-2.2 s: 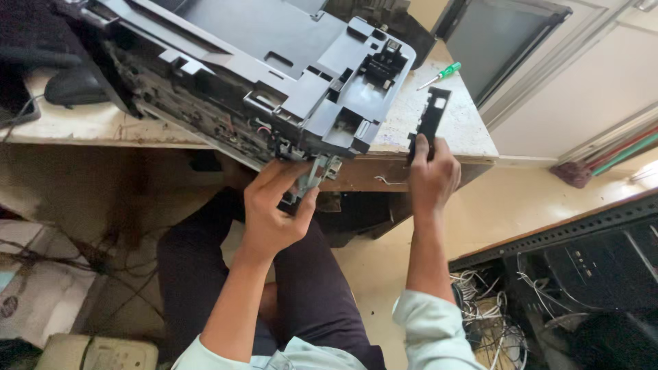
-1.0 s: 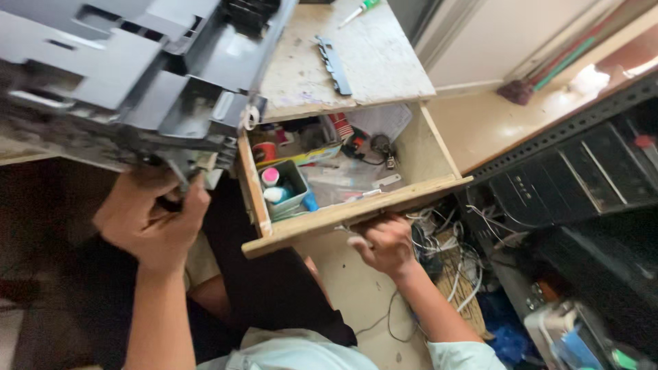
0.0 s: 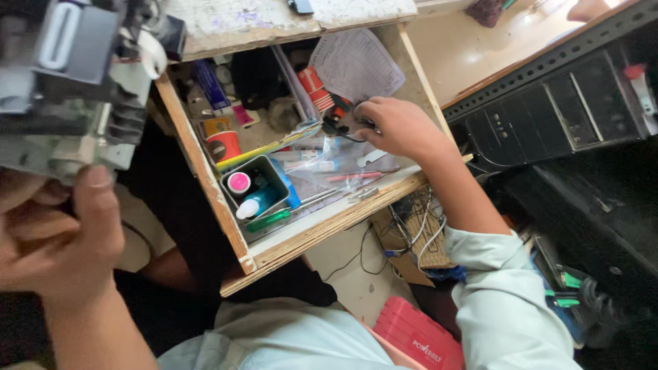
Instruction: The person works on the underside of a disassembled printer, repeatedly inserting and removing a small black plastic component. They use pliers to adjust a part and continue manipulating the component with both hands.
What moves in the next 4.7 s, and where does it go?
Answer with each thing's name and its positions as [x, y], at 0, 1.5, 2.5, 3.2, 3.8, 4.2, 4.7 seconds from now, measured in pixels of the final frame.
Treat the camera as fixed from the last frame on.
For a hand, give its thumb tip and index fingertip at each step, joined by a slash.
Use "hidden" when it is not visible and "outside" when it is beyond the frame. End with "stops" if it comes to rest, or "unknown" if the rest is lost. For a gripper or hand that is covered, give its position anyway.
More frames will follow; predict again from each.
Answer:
teal-handled pliers: hidden [165, 254] [139, 234] [126, 201] [100, 207] [122, 244] [134, 229]
left hand: [108, 193]/[89, 183] [49, 271]/[51, 254] [36, 307]/[55, 190] [20, 331]/[64, 191] [27, 351]/[53, 197] outside/[60, 201] outside/[58, 200]
right hand: [358, 138]/[358, 119] [166, 282]/[156, 275] [136, 217]/[99, 257] [132, 231]/[130, 219] [145, 253]/[137, 219] [110, 273]/[90, 256] [100, 247]/[86, 238]

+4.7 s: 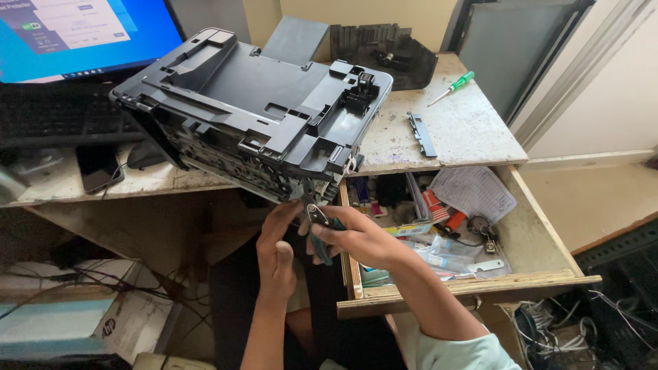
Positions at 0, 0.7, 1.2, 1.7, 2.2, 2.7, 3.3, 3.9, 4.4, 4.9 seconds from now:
teal-handled pliers: [321, 225] [313, 215] [319, 220] [316, 211] [315, 215] [317, 210] [317, 218] [317, 216] [312, 211] [318, 217]
right hand: [310, 225]/[300, 227] [316, 226]/[319, 225] [309, 224]/[304, 228] [317, 219]/[318, 216] [312, 223]/[313, 219] [317, 221]/[315, 212] [311, 225]/[312, 211] [314, 223]/[313, 219] [314, 219]/[319, 216] [317, 226]/[320, 223]

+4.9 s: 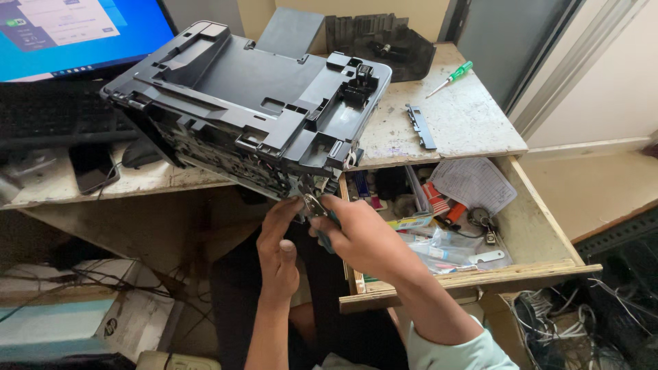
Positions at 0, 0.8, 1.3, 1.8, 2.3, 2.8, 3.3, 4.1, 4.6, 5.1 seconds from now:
teal-handled pliers: [319, 213] [314, 207] [314, 208] [316, 213] [320, 215] [324, 228] [317, 232] [318, 223] [321, 215] [320, 216]
left hand: [285, 243]/[302, 201] [285, 241]/[302, 201] [284, 241]/[301, 201] [284, 240]/[302, 199] [306, 251]/[305, 206] [288, 272]/[298, 218] [294, 231]/[288, 203] [296, 228]/[301, 199] stops
right hand: [317, 222]/[320, 219] [315, 218]/[319, 213] [317, 222]/[320, 213] [312, 228]/[313, 215] [312, 225]/[316, 203] [326, 233]/[316, 220] [318, 230]/[310, 222] [316, 229]/[316, 222] [320, 225]/[321, 210] [318, 227]/[321, 209]

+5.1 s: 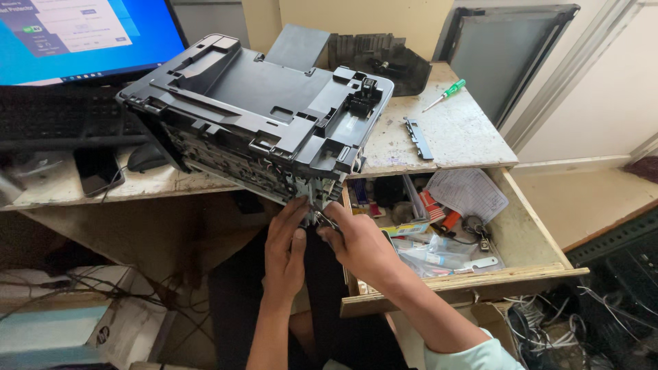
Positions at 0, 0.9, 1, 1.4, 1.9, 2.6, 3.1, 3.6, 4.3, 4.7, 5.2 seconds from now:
right hand: [322, 231]/[326, 214] [320, 233]/[324, 211] [321, 235]/[326, 214] [327, 233]/[326, 213] [322, 236]/[327, 218] [327, 241]/[323, 221] [325, 238]/[323, 220] [328, 243]/[321, 219] [322, 236]/[321, 212] [333, 242]/[323, 215] [330, 244]/[323, 223]

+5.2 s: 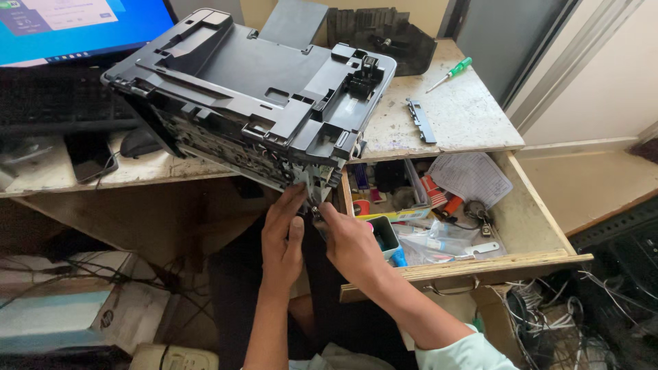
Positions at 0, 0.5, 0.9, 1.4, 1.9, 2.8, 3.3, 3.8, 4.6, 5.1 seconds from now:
small black plastic strip: [421, 121] [421, 121] [421, 121] [421, 121] [421, 121] [343, 171] [327, 183] stops
teal-handled pliers: [317, 216] [316, 229] [442, 151] [478, 103] [481, 130] stops
left hand: [299, 216]/[304, 190] [299, 217]/[303, 190] [308, 216]/[305, 193] [309, 215]/[305, 191] [312, 214]/[307, 191] [311, 213]/[309, 193] [325, 201]/[312, 186] [321, 196]/[311, 182] [317, 183]/[315, 175] [316, 188]/[315, 180]
right hand: [328, 230]/[321, 209] [320, 239]/[319, 224] [438, 157]/[445, 153] [464, 112]/[487, 112] [439, 107]/[468, 105] [343, 190]/[355, 193] [330, 206]/[335, 202] [330, 208]/[338, 203] [327, 206]/[333, 202] [324, 204]/[345, 209]

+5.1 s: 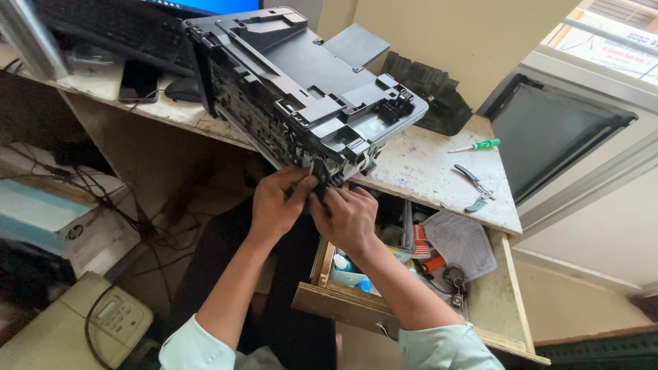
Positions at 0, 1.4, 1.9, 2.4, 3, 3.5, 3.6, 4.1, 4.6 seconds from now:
right hand: [313, 195]/[329, 208] [315, 191]/[328, 207] [314, 193]/[328, 207] [312, 195]/[326, 211] [310, 193]/[325, 212] [311, 194]/[320, 203] [311, 197]/[322, 203] [312, 198]/[323, 202] [311, 197]/[325, 187]

